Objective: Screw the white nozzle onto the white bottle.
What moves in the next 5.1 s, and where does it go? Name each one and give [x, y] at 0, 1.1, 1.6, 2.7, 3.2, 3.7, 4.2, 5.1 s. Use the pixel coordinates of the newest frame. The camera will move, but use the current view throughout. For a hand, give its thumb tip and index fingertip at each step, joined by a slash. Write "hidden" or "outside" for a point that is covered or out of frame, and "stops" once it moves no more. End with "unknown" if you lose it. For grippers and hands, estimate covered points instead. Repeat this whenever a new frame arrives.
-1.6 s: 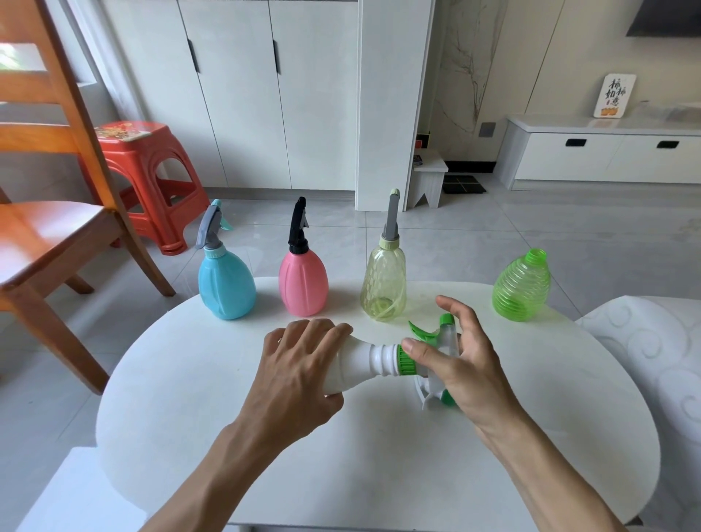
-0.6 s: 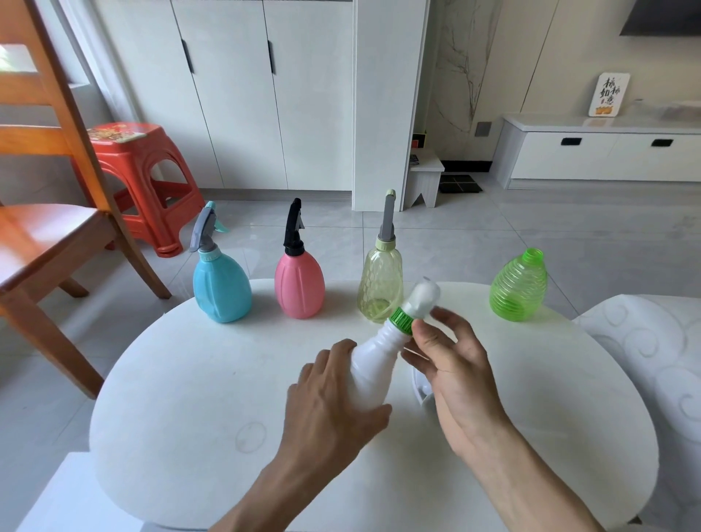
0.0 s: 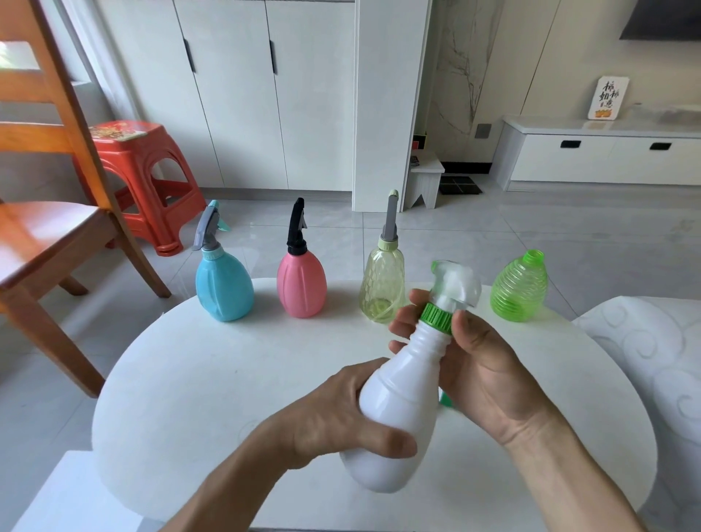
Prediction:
white plastic bottle: [398, 408] [410, 406] [420, 396] [426, 395] [413, 390] [399, 376] [438, 327] [447, 292]
translucent white spray nozzle with light green trigger: [452, 289] [486, 307] [490, 307] [493, 308] [482, 311] [465, 295] [481, 248] [467, 222]
left hand: [408, 447]/[417, 393] [421, 457]/[415, 375] [428, 453]/[418, 379] [447, 449]/[425, 347] [429, 441]/[420, 354] [418, 425]/[397, 338] [392, 386]/[348, 303] [398, 411]/[383, 332]
right hand: [449, 312]/[406, 300] [447, 324]/[455, 342] [437, 318]/[457, 334] [440, 320]/[453, 333] [425, 322]/[435, 279] [448, 305]/[415, 284] [446, 280]/[457, 275] [440, 264]/[457, 256]

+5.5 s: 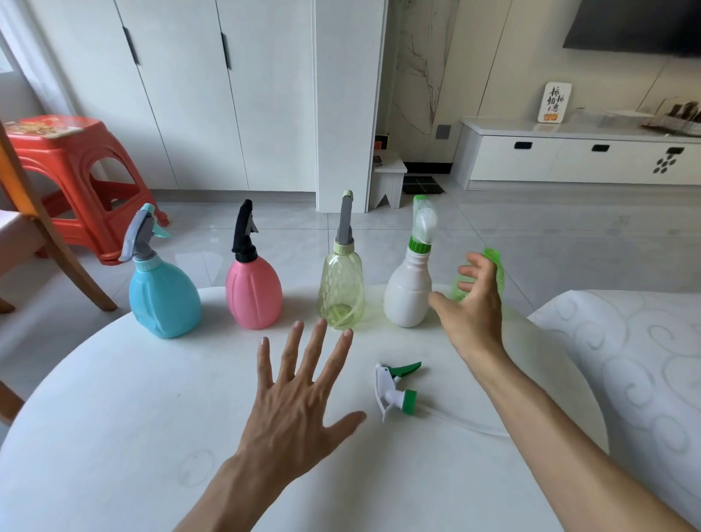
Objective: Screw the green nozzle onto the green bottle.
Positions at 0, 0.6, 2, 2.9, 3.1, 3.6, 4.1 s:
green ribbed bottle: [482, 280] [489, 278] [325, 388] [315, 395] [314, 396] [310, 404] [326, 412]
white spray nozzle with dark green trigger: [390, 389] [390, 389] [389, 390] [491, 296] [467, 305] [395, 339] [411, 351]
left hand: [364, 412]/[344, 330] [359, 412]/[343, 337] [335, 415]/[313, 322] [307, 422]/[304, 330] [307, 425]/[309, 330] [310, 431]/[318, 335] [322, 443]/[336, 342]
right hand: [429, 291]/[466, 257] [454, 288]/[501, 263] [393, 399]/[391, 380] [474, 315]/[491, 284] [448, 328]/[462, 291] [382, 368]/[378, 333] [380, 383]/[380, 359]

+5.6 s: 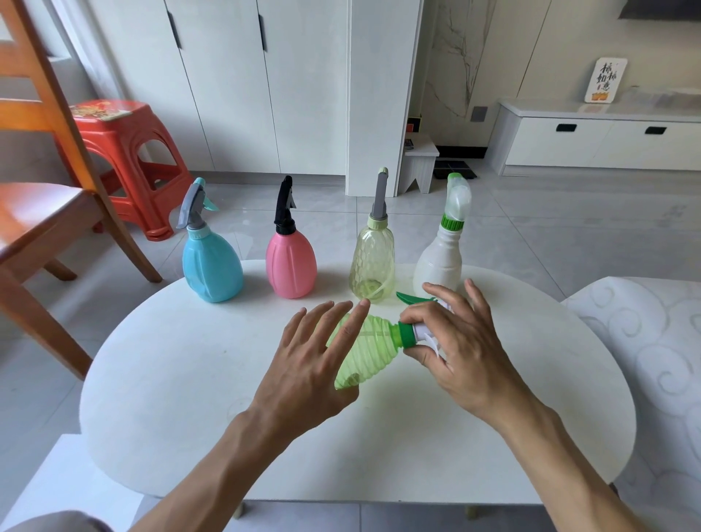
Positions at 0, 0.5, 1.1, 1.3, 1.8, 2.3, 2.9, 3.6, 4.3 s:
green ribbed bottle: [365, 349] [369, 354] [372, 360] [373, 361] [378, 374] [385, 372] [387, 344] [385, 358] [405, 359]
white spray nozzle with dark green trigger: [425, 329] [428, 340] [430, 344] [433, 343] [439, 305] [454, 294] [435, 269] [430, 290] [441, 279]
left hand: [351, 390]/[361, 305] [351, 396]/[367, 311] [354, 399]/[369, 316] [352, 394]/[368, 316] [388, 397]/[381, 345] [378, 345]/[388, 338] [401, 395]/[383, 303] [405, 400]/[382, 325] [418, 400]/[404, 323]
right hand: [408, 347]/[408, 323] [404, 356]/[402, 325] [403, 356]/[407, 321] [403, 353]/[413, 317] [461, 306]/[446, 298] [432, 310]/[428, 282] [426, 316]/[430, 278] [408, 315]/[395, 312] [427, 306]/[395, 279]

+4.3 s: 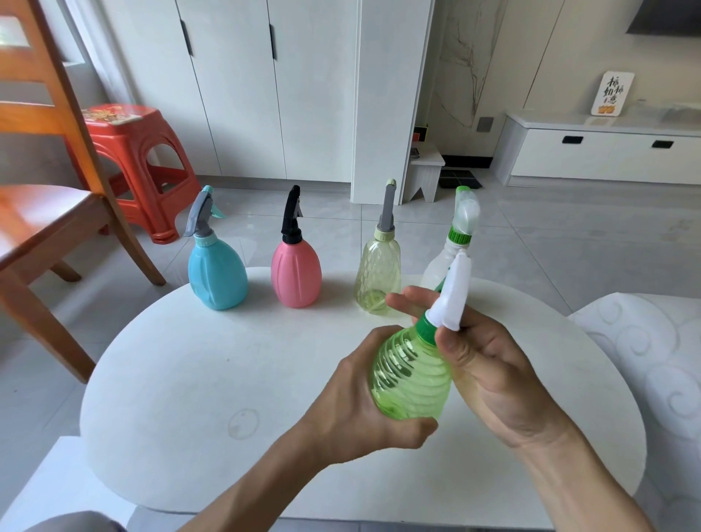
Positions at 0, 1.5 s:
green ribbed bottle: [411, 375] [540, 306]
white spray nozzle with dark green trigger: [449, 296] [616, 220]
left hand: [424, 419]/[410, 338] [419, 370]/[386, 306]
right hand: [435, 324]/[402, 295] [573, 260]/[581, 240]

